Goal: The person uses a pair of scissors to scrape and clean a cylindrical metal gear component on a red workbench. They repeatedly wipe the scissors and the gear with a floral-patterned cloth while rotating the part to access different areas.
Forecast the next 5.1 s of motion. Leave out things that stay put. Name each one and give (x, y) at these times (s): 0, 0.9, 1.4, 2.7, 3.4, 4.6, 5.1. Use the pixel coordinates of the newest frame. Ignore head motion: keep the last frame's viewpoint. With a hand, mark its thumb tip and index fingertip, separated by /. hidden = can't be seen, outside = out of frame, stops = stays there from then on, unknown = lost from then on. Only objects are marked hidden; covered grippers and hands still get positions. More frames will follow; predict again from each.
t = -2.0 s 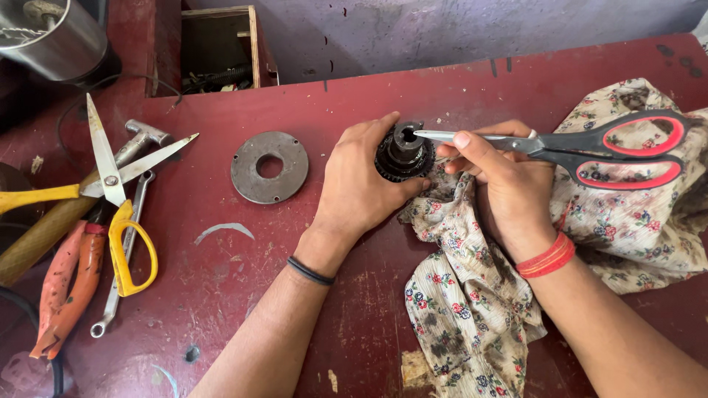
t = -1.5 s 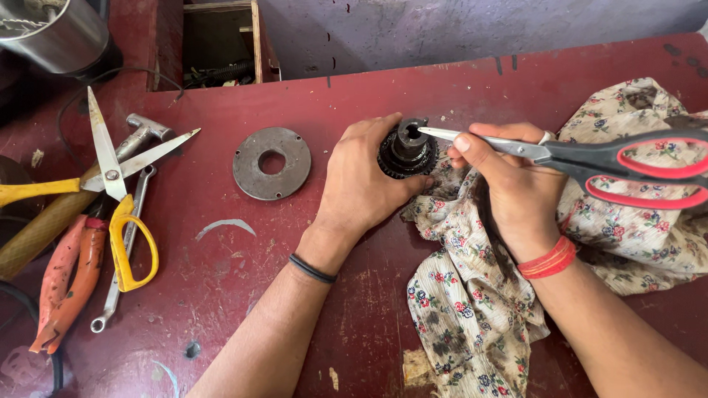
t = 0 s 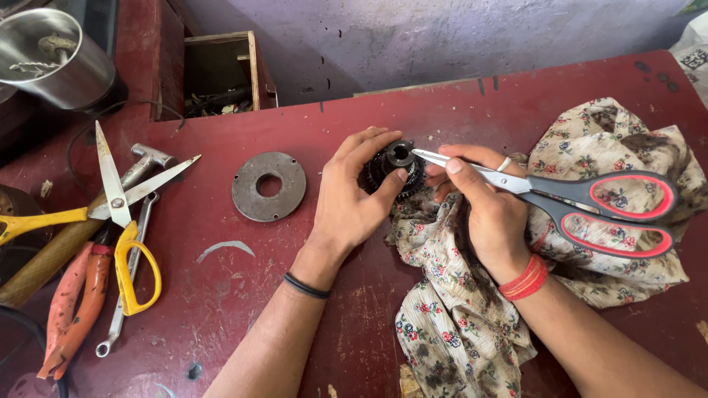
black metal gear: (396, 167) (395, 169) (395, 174) (393, 173) (396, 174) (375, 151) (375, 151)
red and black scissors: (553, 196) (564, 171) (562, 173) (553, 215) (557, 203) (555, 138) (567, 126)
floral-patterned cloth: (548, 245) (548, 245) (548, 245) (548, 245) (548, 245) (502, 265) (510, 235)
left hand: (401, 176)/(397, 133) (404, 175)/(393, 145) (405, 181)/(396, 149) (400, 177)/(399, 145) (405, 179)/(400, 144) (448, 238)/(449, 169) (449, 225)/(461, 163)
right hand: (458, 163)/(444, 153) (450, 163)/(453, 156) (447, 164)/(449, 151) (436, 172)/(443, 173) (443, 168)/(448, 169) (480, 213)/(477, 206) (479, 202)/(479, 201)

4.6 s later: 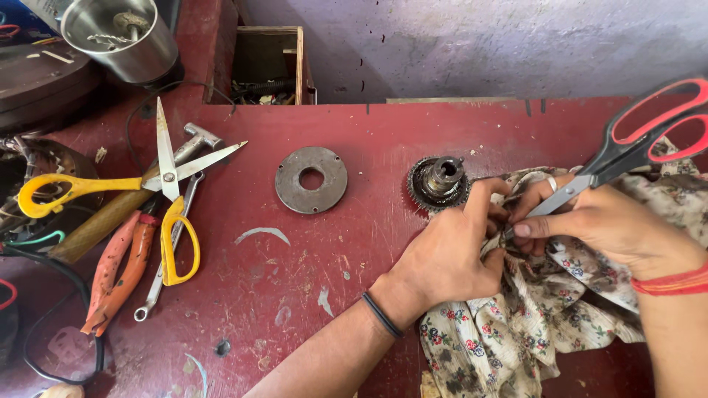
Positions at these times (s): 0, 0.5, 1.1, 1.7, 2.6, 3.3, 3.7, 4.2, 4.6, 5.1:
black metal gear: (439, 181) (439, 181) (439, 181) (439, 181) (439, 181) (484, 197) (479, 167) (481, 170) (480, 169) (471, 169)
red and black scissors: (611, 166) (630, 153) (671, 133) outside outside stops
yellow-handled scissors: (158, 185) (158, 185) (158, 185) (158, 185) (320, 201) (596, 253) (608, 231) (610, 223) (620, 219) (615, 236)
floral-patterned cloth: (548, 287) (557, 264) (558, 259) (603, 261) (699, 340) stops
left hand: (494, 254)/(504, 186) (498, 241)/(521, 182) (506, 219)/(502, 186) (308, 169)/(292, 154) (381, 301)/(377, 209) (502, 214)/(486, 148) (492, 179)/(483, 139) (502, 181)/(487, 140) (494, 180)/(480, 136) (485, 177)/(475, 137)
right hand: (522, 232)/(519, 225) (524, 222)/(524, 220) (584, 141)/(567, 164) (639, 163)/(618, 182) (470, 298)/(551, 216) (551, 221)/(543, 209) (547, 192)/(550, 180) (539, 180)/(547, 173) (540, 176)/(547, 169) (533, 182)/(542, 179)

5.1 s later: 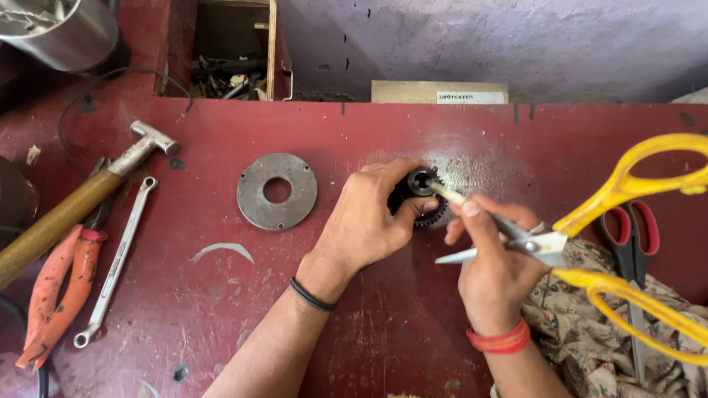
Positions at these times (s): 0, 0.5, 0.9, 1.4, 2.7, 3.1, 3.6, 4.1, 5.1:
yellow-handled scissors: (549, 250) (548, 247) (543, 265) (550, 254) (552, 246) (537, 249) (557, 258) (552, 270) (542, 282)
left hand: (431, 200)/(424, 162) (430, 197)/(420, 161) (431, 199)/(424, 160) (427, 198)/(420, 159) (419, 207)/(418, 167) (418, 210)/(423, 174) (419, 210)/(426, 171) (419, 213)/(423, 178) (418, 213)/(422, 178)
right hand: (473, 207)/(481, 205) (475, 208)/(486, 203) (467, 215)/(480, 209) (466, 212)/(478, 212) (456, 212)/(466, 207) (430, 216)/(441, 207) (446, 210)/(444, 198) (442, 209)/(453, 209) (435, 213)/(448, 217)

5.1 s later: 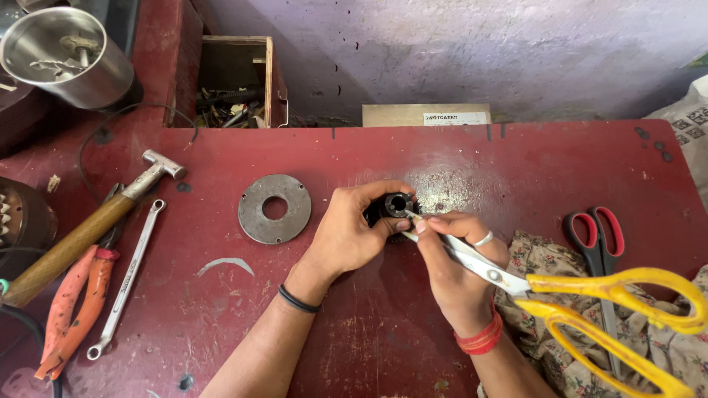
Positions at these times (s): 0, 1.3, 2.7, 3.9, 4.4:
yellow-handled scissors: (514, 284) (511, 290) (527, 273) (522, 280) (525, 286)

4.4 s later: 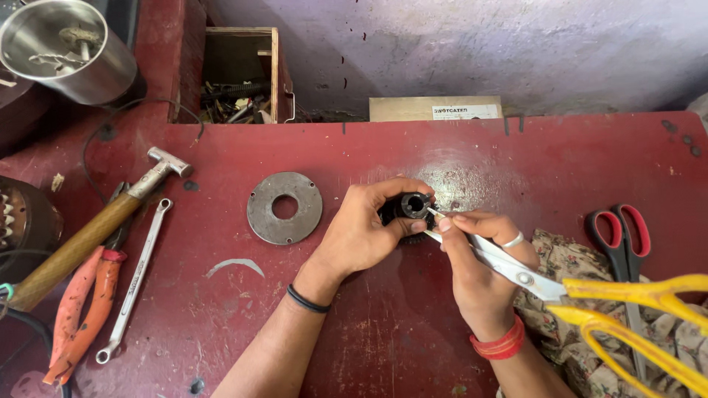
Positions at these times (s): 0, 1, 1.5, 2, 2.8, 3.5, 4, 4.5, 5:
yellow-handled scissors: (547, 289) (545, 295) (543, 294) (547, 291) (554, 265) (540, 276) (543, 280) (548, 276) (541, 269)
right hand: (445, 226)/(459, 228) (447, 227)/(459, 230) (445, 228)/(459, 230) (448, 232)/(459, 234) (457, 221)/(463, 211) (446, 222)/(448, 218) (451, 218)/(457, 215) (460, 219)/(462, 215) (451, 218)/(455, 212)

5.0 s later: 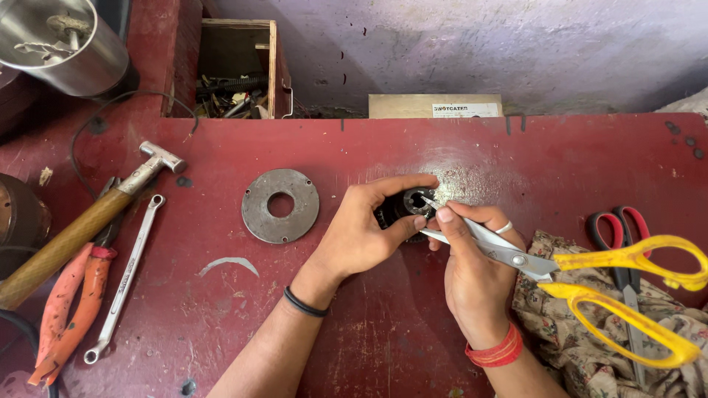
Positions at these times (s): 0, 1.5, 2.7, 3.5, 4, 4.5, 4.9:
yellow-handled scissors: (539, 268) (536, 279) (534, 280) (555, 254) (545, 268) (545, 275) (554, 272)
right hand: (449, 216)/(453, 210) (445, 223)/(449, 219) (445, 223)/(448, 216) (464, 218)/(470, 211) (452, 222)/(455, 218) (453, 226)/(457, 222) (458, 223)/(464, 219)

